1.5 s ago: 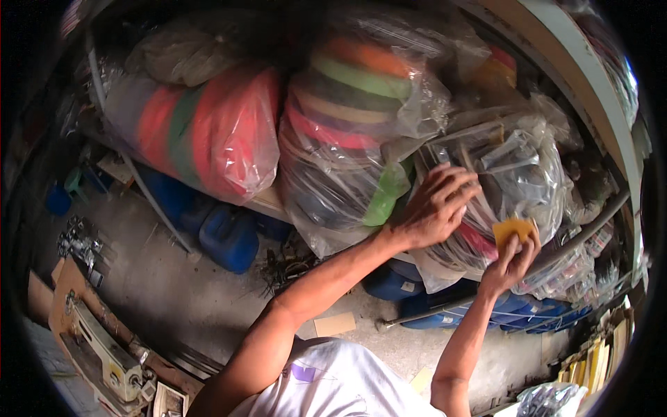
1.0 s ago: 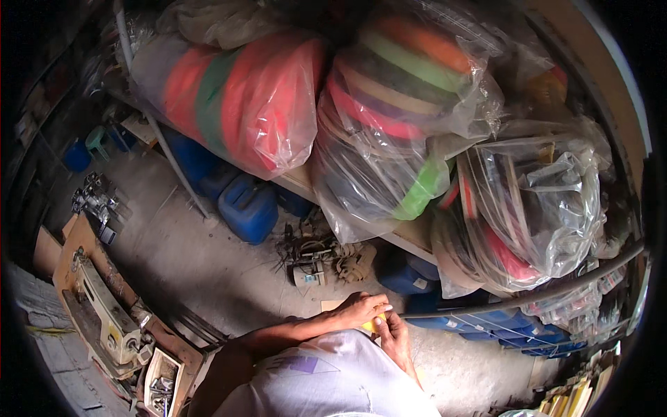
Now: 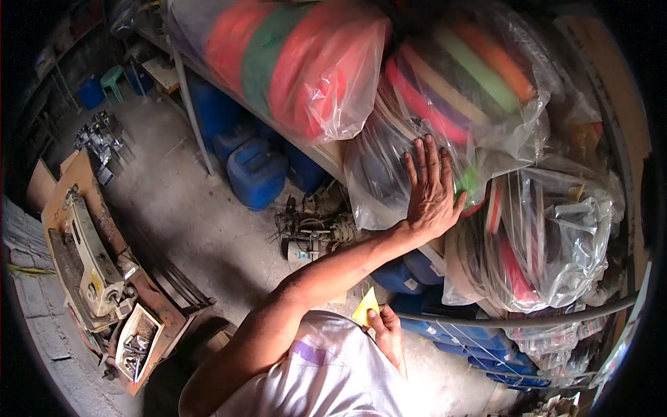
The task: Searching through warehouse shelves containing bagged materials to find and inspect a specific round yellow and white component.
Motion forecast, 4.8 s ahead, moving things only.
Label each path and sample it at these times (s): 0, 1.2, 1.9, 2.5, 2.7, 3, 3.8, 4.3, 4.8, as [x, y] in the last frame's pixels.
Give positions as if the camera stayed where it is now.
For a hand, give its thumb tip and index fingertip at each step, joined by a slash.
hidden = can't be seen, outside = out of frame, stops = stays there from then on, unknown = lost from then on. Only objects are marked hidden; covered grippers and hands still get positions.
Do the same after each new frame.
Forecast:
yellow fabric swatch: [366, 309] [358, 317] [368, 310] [369, 315] [371, 316] [378, 318] [374, 313] stops
left hand: [465, 193]/[444, 151] [446, 198]/[436, 157] [418, 264]/[426, 240] [406, 280]/[400, 277] [508, 130]/[517, 121] [509, 55]/[526, 47] [506, 53]/[511, 51] [512, 55]/[525, 48] [512, 58]/[523, 49]
right hand: [372, 310]/[368, 315] [366, 317]/[359, 317] [368, 315]/[366, 316] [367, 321]/[363, 324] [369, 322]/[364, 322] [376, 324]/[381, 312] [372, 318]/[369, 312] stops

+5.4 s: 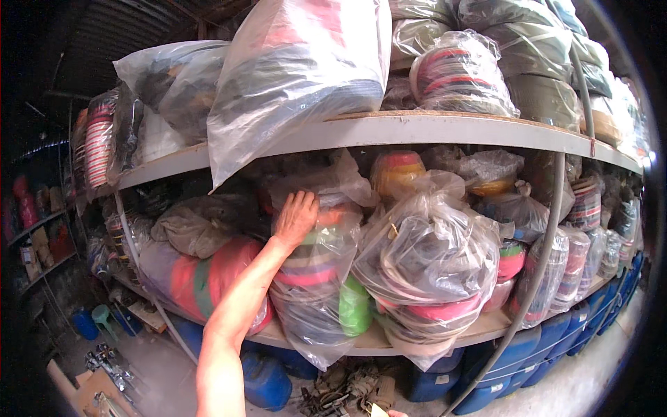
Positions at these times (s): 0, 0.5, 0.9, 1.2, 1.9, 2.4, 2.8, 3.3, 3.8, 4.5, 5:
yellow fabric swatch: [378, 412] [376, 413] outside outside [374, 414] [396, 399] [480, 376] [557, 351] [592, 314] [621, 273] [624, 272]
left hand: [313, 213]/[315, 197] [312, 225]/[317, 206] [385, 379]/[394, 363] outside/[387, 408] [376, 407]/[378, 406] [399, 394]/[403, 386] [485, 370]/[485, 367] [555, 351]/[555, 352] [591, 310]/[590, 313] [622, 270]/[622, 271] [624, 270]/[623, 268]
right hand: outside/[377, 416] outside/[375, 416] outside outside [376, 416]/outside [400, 405]/[393, 411] [480, 382]/[473, 386] [562, 351]/[558, 356] [597, 311]/[593, 316] [622, 274]/[618, 278] [625, 272]/[622, 275]

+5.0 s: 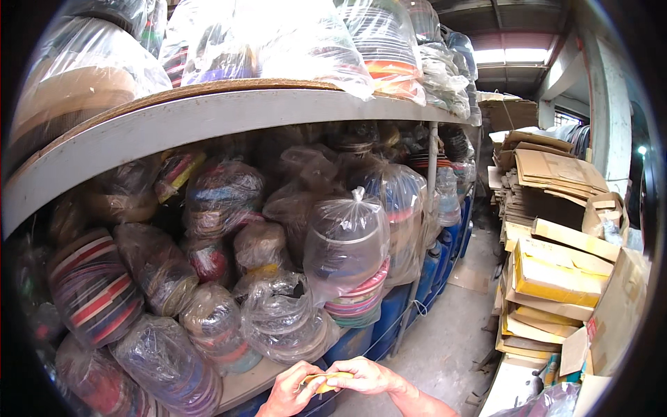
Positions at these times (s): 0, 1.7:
yellow fabric swatch: [326, 382] [286, 399]
left hand: [324, 380]/[322, 375] [281, 399]/[286, 385]
right hand: [332, 383]/[325, 381] [299, 406]/[297, 407]

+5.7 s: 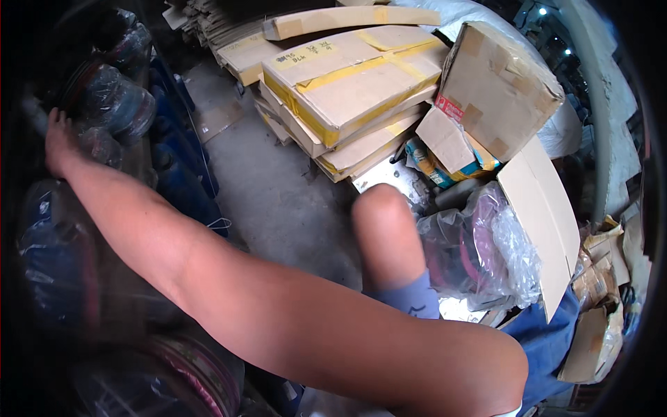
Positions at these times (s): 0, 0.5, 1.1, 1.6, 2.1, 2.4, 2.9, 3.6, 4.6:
right hand: [54, 154]/[62, 106] [45, 161]/[48, 115] [40, 182]/[38, 168] [43, 179]/[42, 182] [63, 196]/[65, 169] [65, 189]/[71, 176] [76, 181]/[76, 168] unknown

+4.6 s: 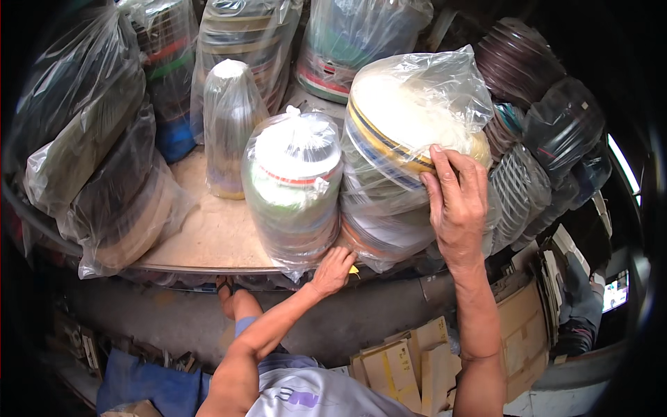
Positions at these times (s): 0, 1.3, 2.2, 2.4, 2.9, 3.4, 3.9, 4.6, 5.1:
yellow fabric swatch: [353, 270] [398, 172] [355, 202] [356, 200] [358, 196] [361, 192] [376, 179] [346, 149] [345, 121]
plastic bag of yellow and white rolls: [417, 123] [409, 118] [405, 128] [406, 130] [397, 133] [410, 131] [420, 124] [421, 122] [416, 119]
left hand: [348, 268]/[355, 253] [391, 173]/[405, 147] [362, 194]/[376, 169] [377, 169]/[409, 143] [325, 139]/[336, 122] [355, 178]/[375, 150] [365, 176]/[381, 146] [334, 104]/[379, 123] [359, 120]/[359, 97]
right hand: [431, 180]/[437, 148] [465, 160]/[468, 143] [404, 199]/[391, 173] [406, 205]/[395, 184] [410, 202]/[414, 185] [416, 175]/[425, 144] [424, 157]/[425, 135] [424, 156]/[426, 136] [407, 139]/[410, 128]

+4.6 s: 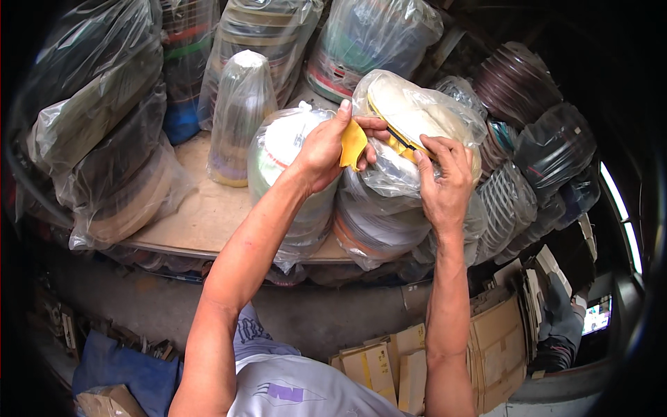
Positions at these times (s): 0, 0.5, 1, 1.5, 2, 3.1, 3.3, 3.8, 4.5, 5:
yellow fabric swatch: [352, 144] [353, 119] [353, 126] [358, 132] [354, 148] [365, 179] [368, 184] [374, 172] [368, 169] [365, 168]
plastic bag of yellow and white rolls: [419, 130] [413, 126] [411, 128] [414, 139] [416, 142] [410, 141] [408, 142] [411, 145] [417, 143] [417, 142]
left hand: [347, 101]/[384, 124] [367, 119]/[368, 99] [364, 129]/[362, 103] [367, 138]/[366, 92] [370, 168]/[366, 109] [396, 177]/[396, 171] [399, 177]/[400, 181] [401, 162]/[403, 184] [389, 162]/[393, 183] [389, 162]/[392, 184]
right hand: [423, 158]/[426, 140] [409, 141]/[414, 131] [411, 138]/[416, 136] [451, 184]/[455, 182] [450, 191]/[455, 179] [423, 182]/[432, 165] [424, 179]/[429, 167] [423, 180]/[434, 171] [414, 191]/[417, 184] [413, 193]/[416, 184]

